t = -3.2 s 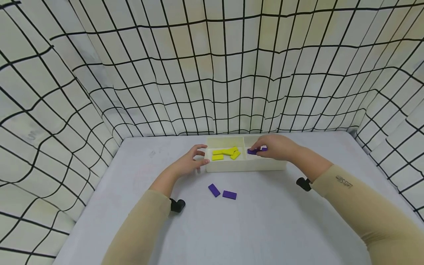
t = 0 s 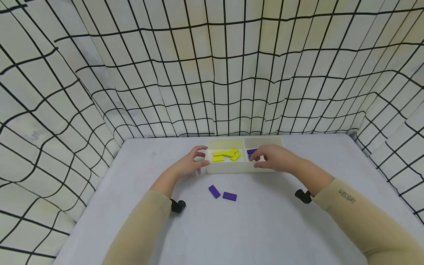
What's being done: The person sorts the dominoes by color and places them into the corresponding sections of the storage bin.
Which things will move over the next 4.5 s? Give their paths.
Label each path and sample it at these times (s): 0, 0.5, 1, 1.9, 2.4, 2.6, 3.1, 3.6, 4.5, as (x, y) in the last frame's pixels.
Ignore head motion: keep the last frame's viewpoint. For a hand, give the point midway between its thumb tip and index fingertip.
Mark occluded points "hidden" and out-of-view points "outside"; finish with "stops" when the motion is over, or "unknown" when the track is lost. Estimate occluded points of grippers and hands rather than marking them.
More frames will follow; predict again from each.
purple domino: (229, 197) (229, 197) (229, 197) (229, 195) (231, 193) (232, 189) (240, 175) (260, 158) (269, 154)
right hand: (244, 165) (230, 183) (220, 195) (218, 198) (220, 195) (220, 191) (229, 176) (250, 159) (259, 155)

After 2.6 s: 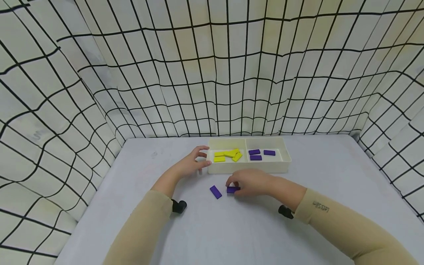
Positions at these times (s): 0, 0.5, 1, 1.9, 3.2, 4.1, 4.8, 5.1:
purple domino: (233, 189) (242, 176) (262, 158) (271, 154) stops
right hand: (222, 191) (231, 177) (252, 160) (261, 156) (261, 155) (259, 153) (250, 162) (243, 170)

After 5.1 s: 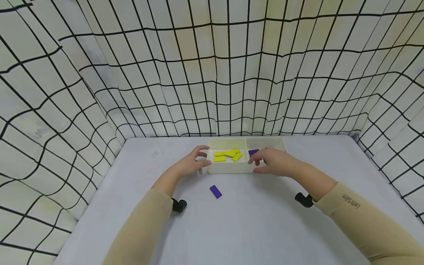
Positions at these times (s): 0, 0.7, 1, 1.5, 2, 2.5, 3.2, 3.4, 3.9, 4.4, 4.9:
purple domino: (215, 191) (215, 191) (215, 191) (215, 190) (215, 189) (217, 188) (227, 176) (234, 171) (260, 153) (267, 152) (262, 152)
right hand: (243, 169) (220, 186) (211, 188) (204, 191) (204, 192) (206, 191) (215, 178) (222, 172) (249, 154) (256, 153) (252, 154)

